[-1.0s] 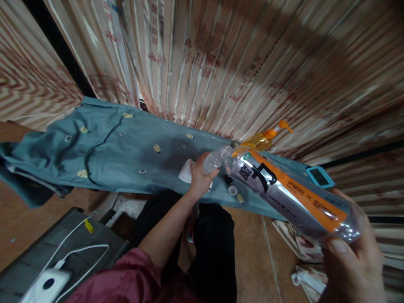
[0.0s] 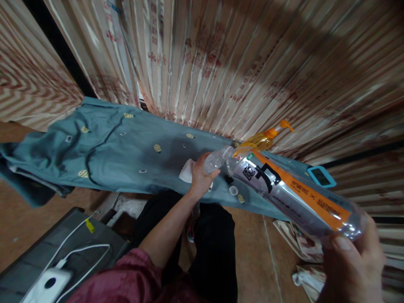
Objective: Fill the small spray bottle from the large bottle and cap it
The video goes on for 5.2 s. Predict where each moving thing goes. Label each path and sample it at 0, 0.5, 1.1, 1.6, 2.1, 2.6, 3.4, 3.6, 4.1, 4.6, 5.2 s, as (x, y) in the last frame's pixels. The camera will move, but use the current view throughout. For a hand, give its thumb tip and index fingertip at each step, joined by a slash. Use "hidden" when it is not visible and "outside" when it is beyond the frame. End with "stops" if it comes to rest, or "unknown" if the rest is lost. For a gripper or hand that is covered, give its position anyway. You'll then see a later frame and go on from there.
right hand: (328, 231)/(343, 198) (327, 226)/(337, 197) (332, 225)/(351, 193) (332, 223)/(354, 192) (336, 224)/(355, 192) (339, 225)/(359, 193) (339, 224)/(357, 193) (340, 225)/(357, 193) (339, 223)/(359, 191) (338, 223)/(360, 190) (332, 225)/(328, 199)

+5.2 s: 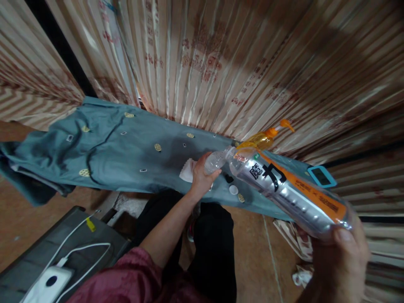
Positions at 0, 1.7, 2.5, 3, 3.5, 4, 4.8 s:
large clear bottle with orange label: (286, 190) (167, 172) (167, 151) (169, 156) stops
small black cap: (229, 179) (229, 179) (229, 176) (239, 148) (225, 150) (225, 154) (222, 152)
left hand: (220, 170)/(213, 154) (190, 194)/(174, 183) (177, 167)/(158, 149) (180, 186)/(159, 164) (220, 165)/(215, 150) (219, 169)/(219, 154) (218, 168)/(216, 152)
right hand: (333, 224)/(329, 198) (222, 212)/(217, 200) (225, 180)/(227, 177) (239, 148)/(236, 145) (222, 153)/(224, 148) (223, 159)/(222, 155) (220, 156)/(222, 154)

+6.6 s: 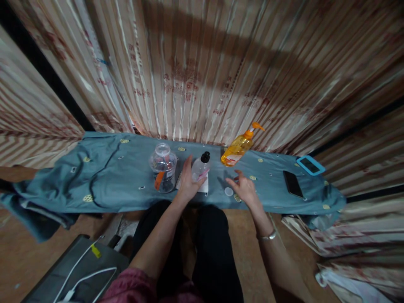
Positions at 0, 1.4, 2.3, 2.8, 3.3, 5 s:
large clear bottle with orange label: (163, 169) (171, 169) (172, 171) (171, 170) (168, 167) (149, 157)
white translucent bottle cap: (229, 191) (182, 155) (176, 155) (174, 153) (169, 152) (145, 136)
left hand: (205, 177)/(193, 156) (183, 177)/(161, 161) (183, 176)/(161, 160) (181, 175)/(159, 159) (179, 174)/(154, 157) (205, 177)/(198, 160)
right hand: (228, 178)/(234, 170) (178, 166)/(176, 153) (170, 163)/(180, 160) (166, 159)/(176, 157) (165, 155)/(179, 144) (206, 175)/(208, 165)

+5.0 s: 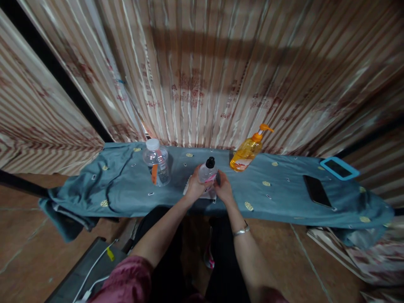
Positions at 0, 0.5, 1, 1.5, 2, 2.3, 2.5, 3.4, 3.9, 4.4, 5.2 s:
small clear bottle with pink label: (207, 175) (199, 171) (205, 171) (210, 172) hidden hidden hidden (210, 173) (205, 174) (198, 170) (238, 170)
small black cap: (210, 162) (200, 159) (207, 160) (213, 161) (220, 163) (218, 163) (217, 163) (213, 163) (207, 160) (198, 156) (244, 156)
white paper tissue: (209, 192) (213, 181) (219, 164) (213, 171) (211, 175) (210, 178) (218, 175) (218, 179) (210, 184) (203, 188) (199, 188)
left hand: (213, 183)/(205, 166) (206, 176)/(198, 167) unknown

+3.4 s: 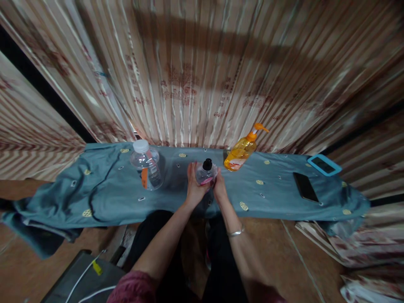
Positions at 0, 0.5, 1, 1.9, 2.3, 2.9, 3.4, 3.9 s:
large clear bottle with orange label: (147, 167) (147, 167) (147, 167) (147, 167) (147, 167) (147, 167) (147, 167) (159, 166)
small clear bottle with pink label: (205, 175) (200, 176) (193, 172) (233, 170) (240, 167) stops
small black cap: (208, 164) (201, 162) (192, 158) (239, 156) (249, 154) stops
white translucent bottle cap: (141, 146) (141, 146) (141, 146) (141, 146) (141, 146) (141, 146) (141, 146) (155, 148)
white paper tissue: (213, 181) (205, 186) (198, 190) (193, 191) (193, 191) (193, 191) (193, 191) (193, 195)
left hand: (211, 182)/(198, 163) (206, 180)/(196, 168) (201, 175)/(189, 163) (222, 184)/(214, 168) (210, 184)/(206, 170) (188, 182)/(186, 173) (165, 182)/(130, 170) (169, 170)/(146, 157)

